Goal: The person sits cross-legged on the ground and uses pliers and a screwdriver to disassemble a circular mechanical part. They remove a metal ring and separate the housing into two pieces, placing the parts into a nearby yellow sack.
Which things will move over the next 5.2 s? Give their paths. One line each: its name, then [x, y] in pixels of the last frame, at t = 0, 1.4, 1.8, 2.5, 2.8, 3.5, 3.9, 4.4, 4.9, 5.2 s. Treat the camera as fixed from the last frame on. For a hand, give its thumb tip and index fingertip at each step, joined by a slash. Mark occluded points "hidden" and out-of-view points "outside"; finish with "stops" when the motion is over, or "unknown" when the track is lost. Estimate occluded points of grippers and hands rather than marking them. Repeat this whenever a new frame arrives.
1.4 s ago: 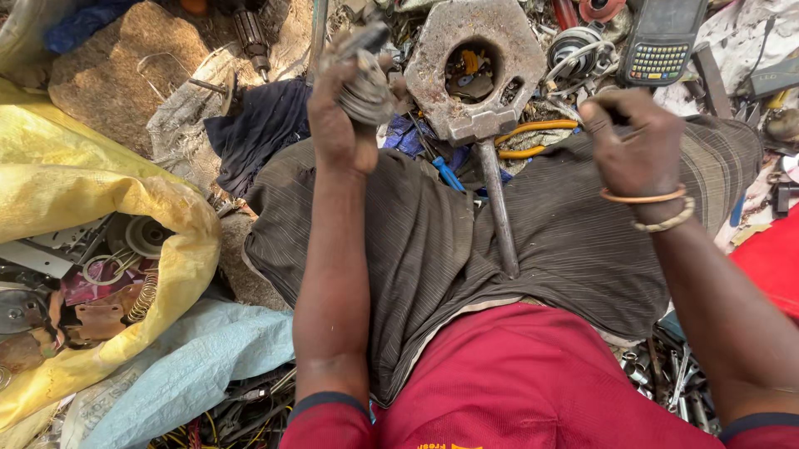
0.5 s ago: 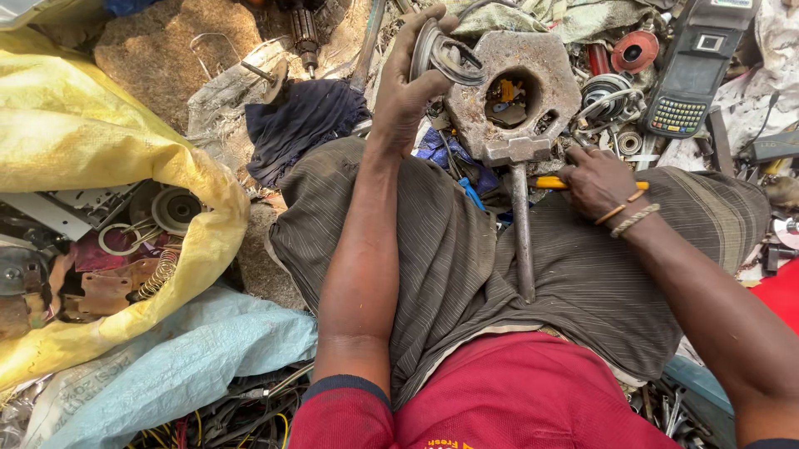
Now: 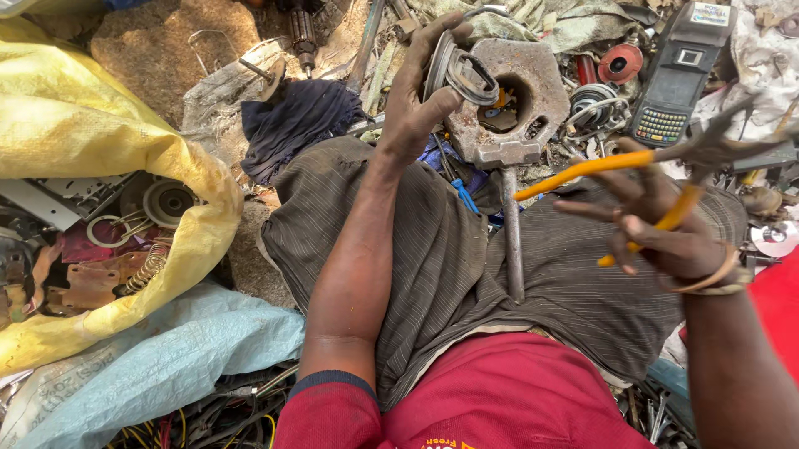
round metal mechanical housing: [447, 70] [468, 104] [492, 159] [500, 157] [493, 145] [493, 156] [497, 146] [457, 137] [505, 188] [393, 232]
yellow-handled pliers: [662, 175] [510, 149] [544, 201] [537, 204] [546, 190] [551, 177] [522, 208] [606, 187] [569, 209] [536, 234]
wide dark metal ring: [473, 77] [501, 90] [551, 132] [563, 124] [528, 116] [530, 125] [538, 120] [614, 102] [554, 133] [493, 207]
left hand: [454, 100]/[451, 23] [498, 140]/[464, 48] [503, 199]/[515, 114] [502, 202]/[525, 105] [509, 183]/[492, 102] [527, 177]/[491, 104] [490, 157]/[513, 114] [434, 131]/[481, 87] [519, 217]/[547, 173] [409, 260]/[423, 195]
right hand: [626, 229]/[626, 145] [507, 176]/[517, 124] [536, 214]/[527, 234] [544, 222]/[515, 247] [533, 205]/[529, 191] [536, 185]/[560, 155] [521, 232]/[505, 246] [591, 211]/[568, 220] [560, 201]/[541, 217] [546, 239]/[521, 232]

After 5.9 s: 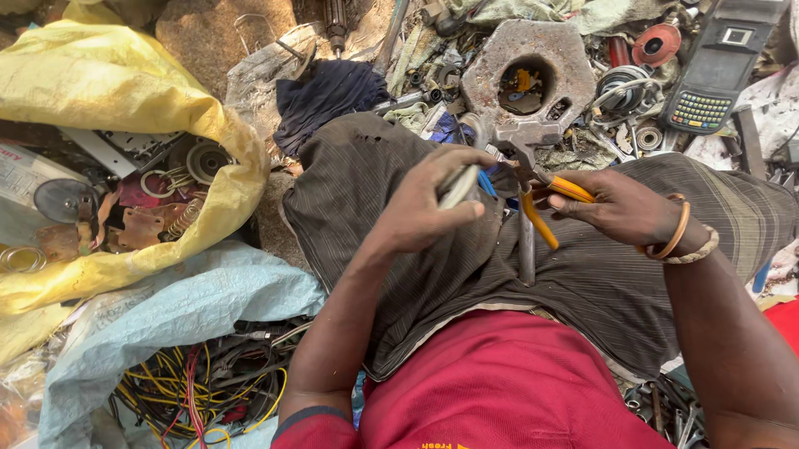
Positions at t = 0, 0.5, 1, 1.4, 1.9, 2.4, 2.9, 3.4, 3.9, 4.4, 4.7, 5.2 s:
round metal mechanical housing: [459, 186] [87, 263] [82, 214] [92, 208] [354, 222] [504, 194] [521, 178] [561, 149] [556, 44] [570, 63] [553, 95] [502, 79]
yellow-handled pliers: [539, 190] [628, 146] [618, 151] stops
wide dark metal ring: [477, 132] hidden hidden hidden [121, 290] [140, 277] [89, 198] [136, 169] stops
left hand: [478, 215]/[485, 162] [95, 227]/[43, 200] [51, 204]/[50, 194] [41, 235]/[70, 199] [344, 240]/[330, 196] [168, 283]/[134, 290] [160, 187]/[131, 176] [566, 192]/[546, 104] [474, 50]/[450, 30] [546, 103]/[530, 38] [552, 138]/[541, 61] [499, 79]/[495, 46]
right hand: [556, 206]/[542, 186] [645, 160]/[627, 136] [624, 158]/[635, 147] [579, 163]/[586, 144] [494, 196]/[470, 172] [538, 160]/[506, 174] [567, 160]/[538, 151] [618, 127]/[565, 118] [544, 45]/outside [609, 32]/[575, 20] [609, 52]/[555, 49] [583, 66]/[561, 80]

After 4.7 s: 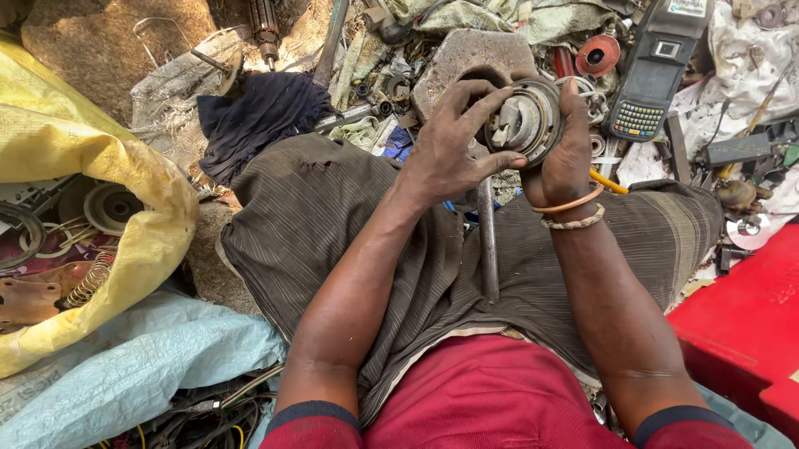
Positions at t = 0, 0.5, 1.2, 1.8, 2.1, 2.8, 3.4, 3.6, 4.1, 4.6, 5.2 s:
round metal mechanical housing: [523, 123] [467, 105] [390, 73] [381, 86] [378, 87] [365, 92] [367, 89] [369, 84] [379, 96] [398, 127] [413, 138]
blue-handled screwdriver: [448, 206] [448, 206] [422, 170] [461, 184] [458, 181] [417, 177] [411, 183] [393, 159] [409, 182] [434, 166] [454, 140]
left hand: [524, 169]/[509, 87] [466, 109]/[456, 66] [332, 69]/[364, 45] [328, 73]/[388, 44] [327, 75]/[383, 44] [330, 82]/[339, 57] [343, 85]/[344, 60] [350, 77]/[369, 63] [347, 85]/[371, 56] [360, 95]/[378, 79] [394, 124]/[406, 47]
right hand: [580, 80]/[522, 73] [551, 92]/[526, 103] [438, 185]/[442, 183] [462, 191]/[468, 164] [462, 188]/[459, 160] [416, 178]/[414, 147] [410, 183]/[405, 149] [409, 184]/[404, 153] [418, 189]/[412, 159] [432, 170]/[441, 138] [412, 173]/[454, 120]

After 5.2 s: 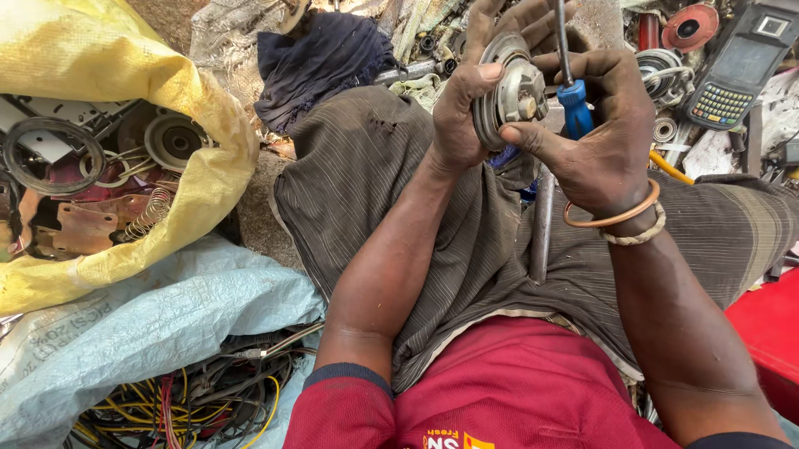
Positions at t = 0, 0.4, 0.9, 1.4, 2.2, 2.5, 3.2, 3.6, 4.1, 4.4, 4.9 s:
round metal mechanical housing: [508, 95] [514, 107] [484, 68] [482, 69] [468, 71] [452, 65] [489, 64] [510, 81] [508, 96] [506, 107] [511, 100]
blue-handled screwdriver: [572, 97] [583, 106] [543, 177] [543, 166] [509, 145] [495, 144] [580, 161] [565, 111] [566, 117] [556, 139] [563, 116]
left hand: [491, 76]/outside [509, 54]/[562, 33] [443, 24]/[498, 8] [456, 40]/[502, 13] [437, 48]/[471, 31] [425, 49]/[450, 22] [452, 29]/[511, 0] [487, 38]/[545, 21] [496, 39]/[550, 35] [509, 43]/[552, 71] [516, 35]/[552, 64]
right hand: [503, 134]/[561, 78] [510, 144]/[571, 83] [530, 190]/[534, 156] [532, 179]/[527, 145] [515, 177]/[515, 140] [496, 170]/[501, 134] [519, 148]/[551, 127] [490, 130]/[541, 50] [498, 133]/[533, 63] [509, 149]/[520, 70] [513, 141]/[516, 65]

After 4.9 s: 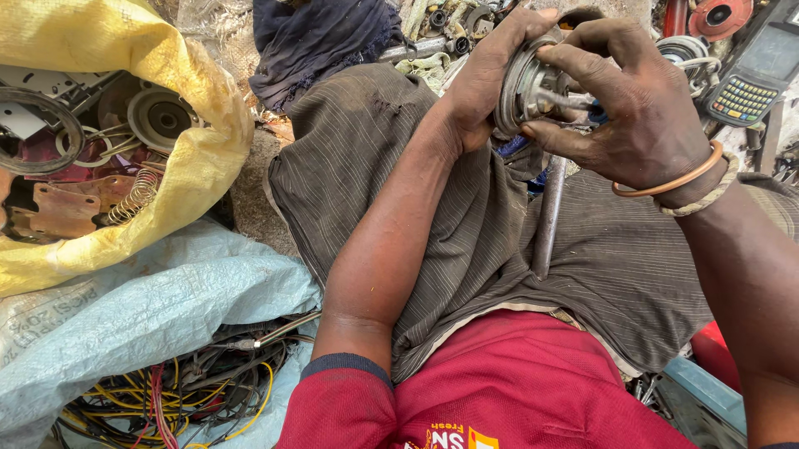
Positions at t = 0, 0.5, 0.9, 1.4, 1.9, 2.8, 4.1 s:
round metal mechanical housing: [532, 87] [515, 34] [484, 18] [449, 20] [435, 11] [482, 31] [502, 15]
blue-handled screwdriver: [589, 109] [621, 120] [628, 80] [616, 81] [600, 81] [509, 139] [507, 135]
thin silver metal ring: hidden [564, 69] [554, 61] [539, 51] [523, 39] [58, 96] [58, 96]
left hand: [542, 13]/[579, 48] outside outside outside outside outside outside
right hand: [530, 132]/[543, 49] [615, 36]/[634, 18] [567, 63]/[578, 53] [509, 174]/[515, 174] [526, 63]/[525, 52] [500, 157]/[520, 116] [649, 197]/[650, 199]

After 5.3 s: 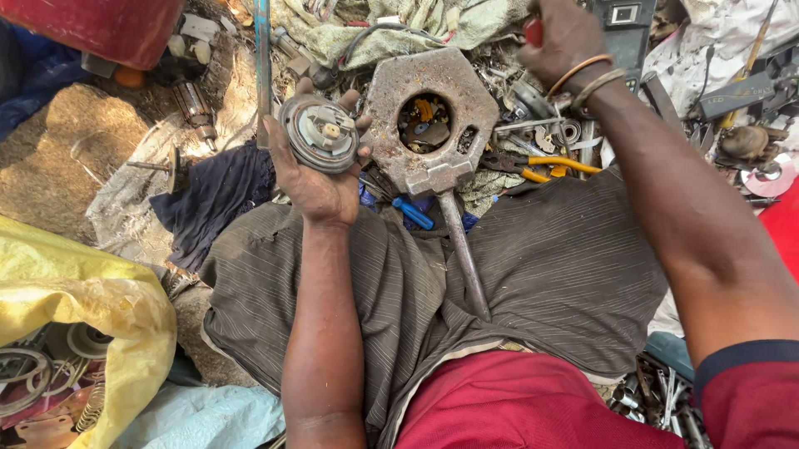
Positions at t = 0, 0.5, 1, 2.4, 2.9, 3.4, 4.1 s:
round metal mechanical housing: [320, 132] [331, 139] [338, 234] [343, 272] [348, 253] [407, 115] [389, 125]
long red-handled screwdriver: [534, 34] [566, 78] [601, 128] [560, 240] [534, 207] [481, 194] [366, 167]
left hand: [263, 124]/[308, 79] [272, 134]/[323, 85] [282, 222]/[341, 188] [315, 247]/[350, 231] [313, 229]/[354, 199] [376, 88]/[394, 94] [359, 121]/[359, 108]
right hand: [534, 42]/[543, 24] [749, 29]/outside [638, 210]/[642, 184] [613, 254]/[617, 231] [592, 225]/[594, 203] unknown

